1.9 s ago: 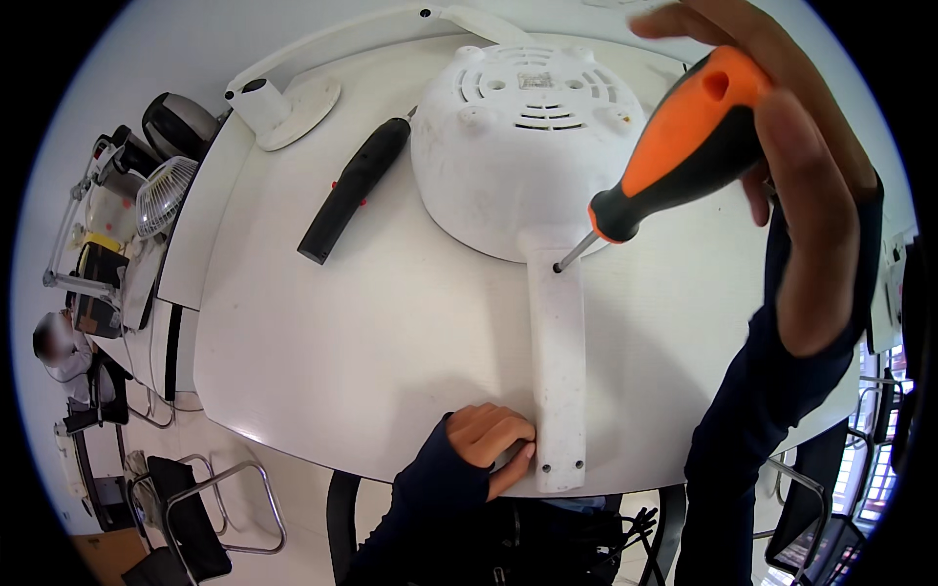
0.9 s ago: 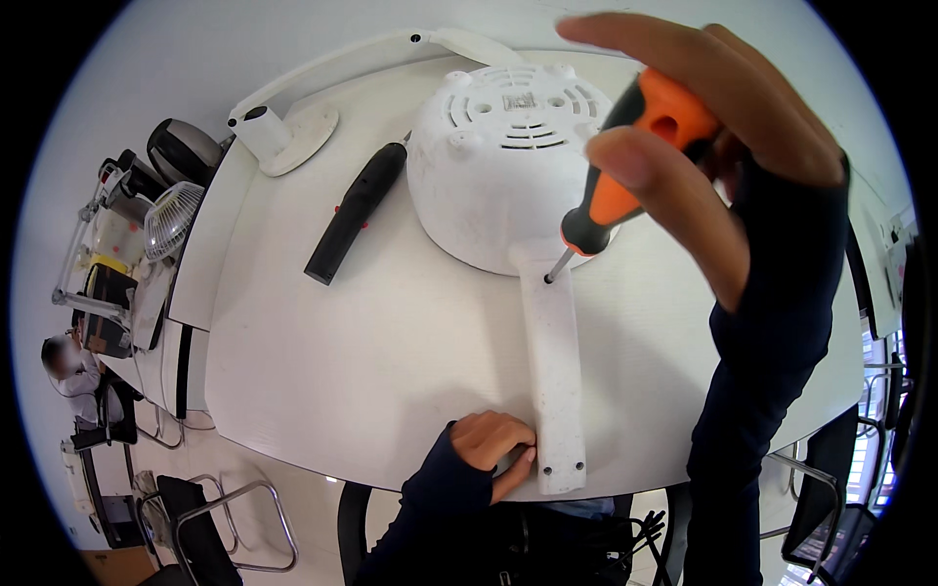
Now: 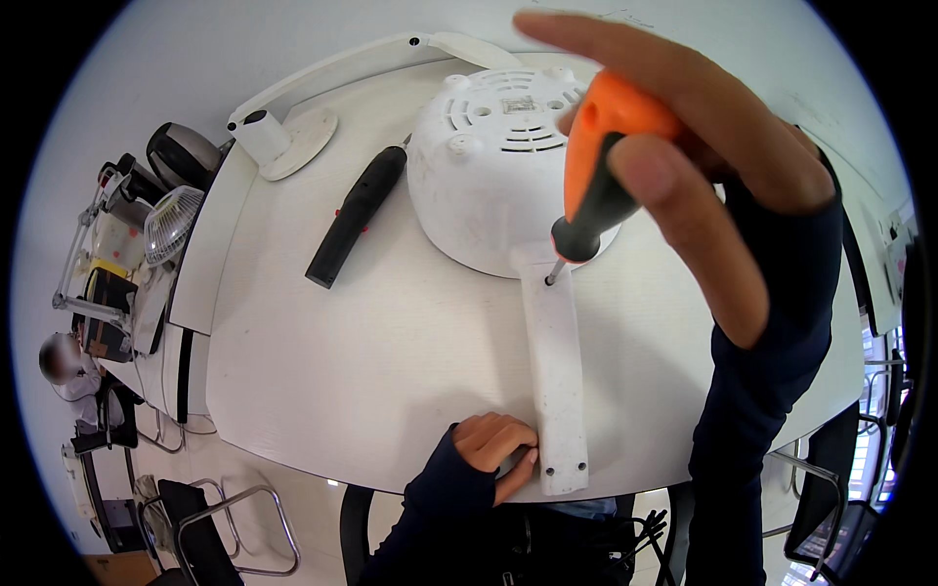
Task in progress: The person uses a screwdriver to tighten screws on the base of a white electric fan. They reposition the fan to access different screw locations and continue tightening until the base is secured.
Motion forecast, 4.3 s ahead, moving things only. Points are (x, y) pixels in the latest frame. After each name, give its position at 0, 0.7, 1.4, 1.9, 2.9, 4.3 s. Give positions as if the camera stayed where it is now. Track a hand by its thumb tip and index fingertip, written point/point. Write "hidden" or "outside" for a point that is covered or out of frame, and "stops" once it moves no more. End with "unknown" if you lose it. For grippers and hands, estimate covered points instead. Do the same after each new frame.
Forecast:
orange and black screwdriver: (601, 176) (598, 167) (598, 166) (595, 170) (621, 195) (620, 193)
right hand: (629, 138)/(562, 40) (595, 131)/(560, 39) (595, 143)/(570, 66) (560, 162)/(562, 50) (622, 169)/(570, 65) (597, 166)/(561, 51)

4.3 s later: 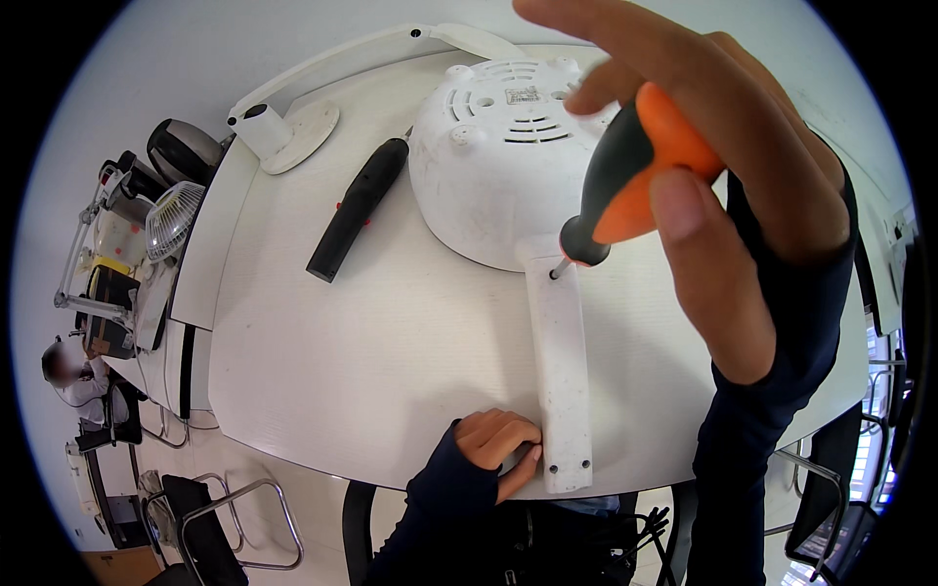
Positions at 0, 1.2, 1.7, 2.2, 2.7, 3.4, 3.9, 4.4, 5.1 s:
orange and black screwdriver: (627, 183) (660, 189) (647, 182) (639, 180) (635, 164) (614, 164) (627, 166) (607, 171) (615, 161)
right hand: (604, 155)/(564, 35) (610, 141)/(612, 45) (493, 115)/(595, 13) (641, 140)/(632, 68) (610, 163)/(608, 44) (622, 157)/(615, 31) (643, 150)/(632, 23) (629, 161)/(620, 25) (623, 170)/(614, 27)

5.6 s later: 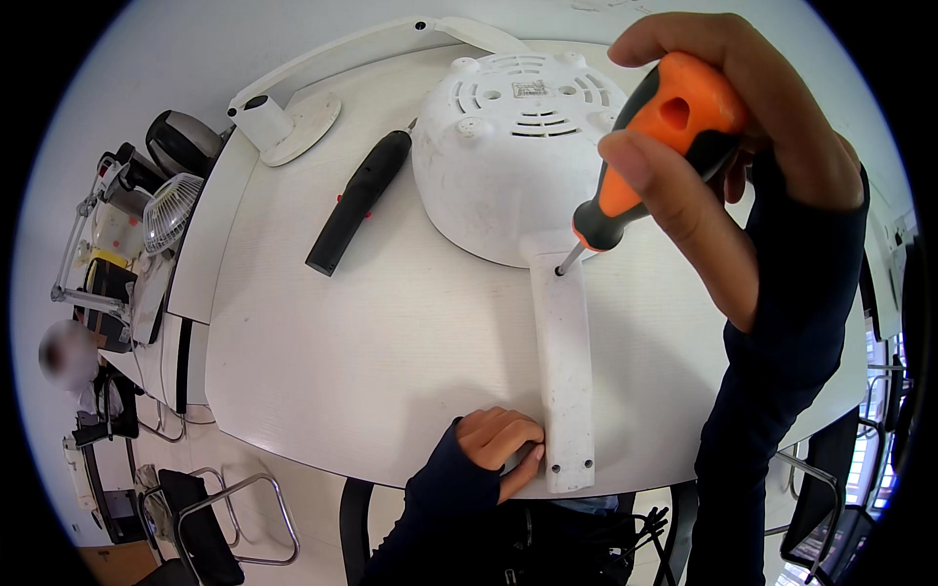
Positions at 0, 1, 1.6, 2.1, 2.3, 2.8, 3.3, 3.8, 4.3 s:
orange and black screwdriver: (645, 164) (644, 170) (630, 161) (617, 150) (632, 154) (703, 155) (741, 482) (704, 472) (698, 492)
right hand: (642, 160)/(631, 23) (622, 157)/(605, 32) (569, 107)/(624, 54) (575, 162)/(612, 56) (622, 142)/(640, 44) (723, 132)/(722, 20) (775, 525)/(850, 357) (735, 528)/(812, 367) (747, 574)/(813, 482)

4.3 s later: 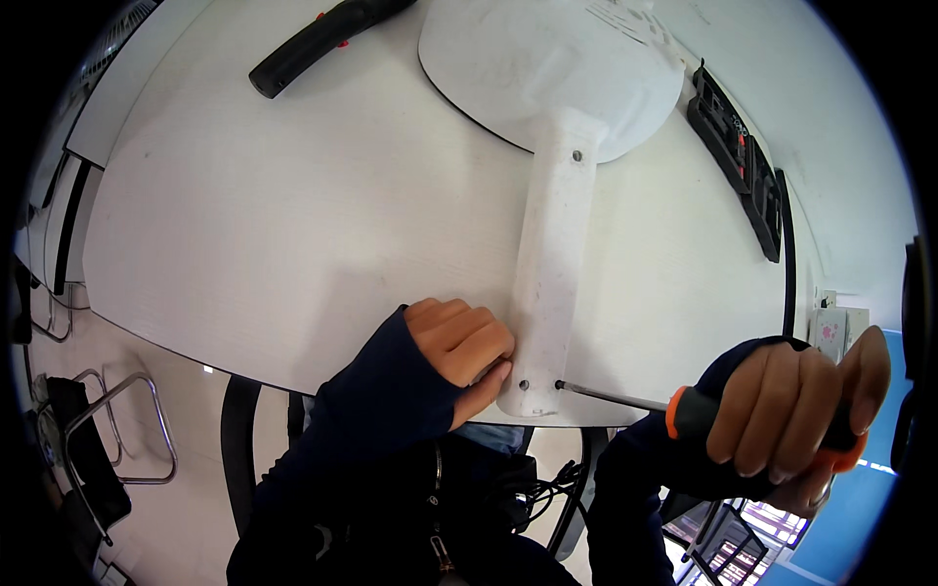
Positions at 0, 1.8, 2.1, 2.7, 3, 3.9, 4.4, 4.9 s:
orange and black screwdriver: (733, 425) (704, 464) (716, 455) (725, 439) (731, 428) (723, 442) (716, 453) (713, 463)
right hand: (781, 507)/(855, 413) (801, 556)/(815, 522) (791, 546)/(808, 486) (794, 528)/(826, 420) (794, 493)/(830, 379) (766, 553)/(848, 482) (771, 555)/(829, 512) (790, 554)/(811, 525)

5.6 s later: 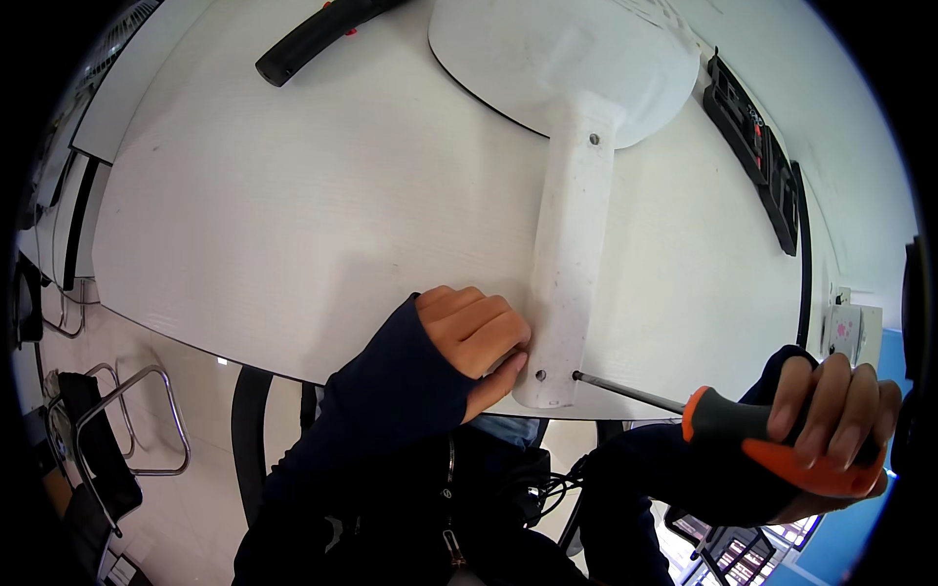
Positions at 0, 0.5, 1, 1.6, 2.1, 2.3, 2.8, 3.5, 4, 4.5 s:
orange and black screwdriver: (750, 434) (720, 490) (739, 457) (742, 453) (720, 501) (719, 491) (743, 466) (740, 478) (757, 468) (744, 464)

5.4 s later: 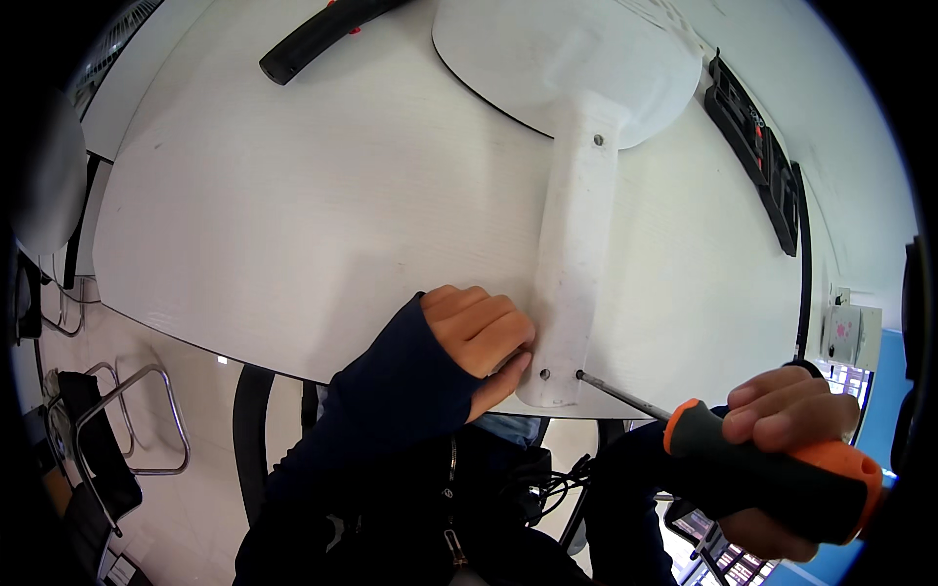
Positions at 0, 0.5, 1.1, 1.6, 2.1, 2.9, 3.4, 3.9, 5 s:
orange and black screwdriver: (744, 460) (742, 475) (749, 436) (743, 459) (748, 446) (750, 451) (736, 468) (742, 472) (744, 466)
right hand: (788, 511)/(782, 414) (805, 579)/(856, 514) (800, 570)/(844, 475) (785, 567)/(856, 493) (857, 490)/(825, 465) (820, 549)/(869, 448) (787, 572)/(801, 546) (771, 570)/(804, 475) (724, 519)/(808, 450)

